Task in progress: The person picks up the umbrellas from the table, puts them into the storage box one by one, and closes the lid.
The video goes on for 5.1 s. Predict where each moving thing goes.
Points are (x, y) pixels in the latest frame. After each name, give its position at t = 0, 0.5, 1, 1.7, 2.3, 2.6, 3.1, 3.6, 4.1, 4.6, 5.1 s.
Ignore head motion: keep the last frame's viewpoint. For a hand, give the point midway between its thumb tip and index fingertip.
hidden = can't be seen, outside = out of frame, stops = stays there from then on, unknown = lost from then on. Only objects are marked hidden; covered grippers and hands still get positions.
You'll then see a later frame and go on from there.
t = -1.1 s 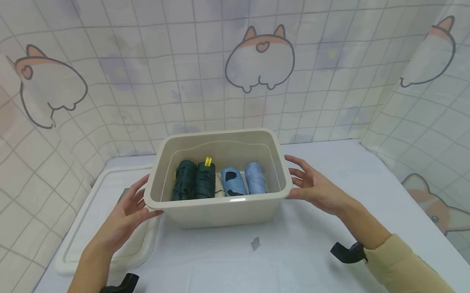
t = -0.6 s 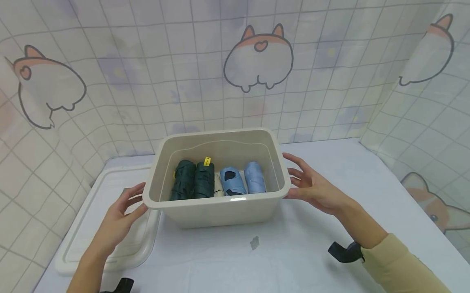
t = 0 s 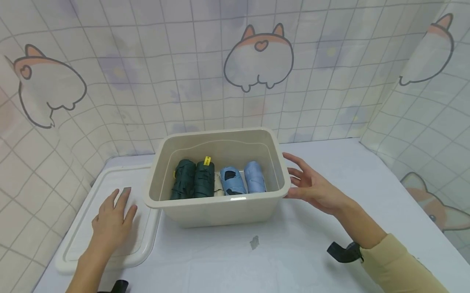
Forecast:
white storage box lid with gray handle: (115, 214) (115, 214) (115, 214) (114, 213) (108, 205) (105, 195) (104, 177) (111, 161) (150, 153) (178, 152) (200, 153)
left hand: (137, 195) (131, 199) (129, 200) (128, 200) (122, 192) (118, 183) (111, 168) (117, 152) (152, 145) (177, 144) (198, 147)

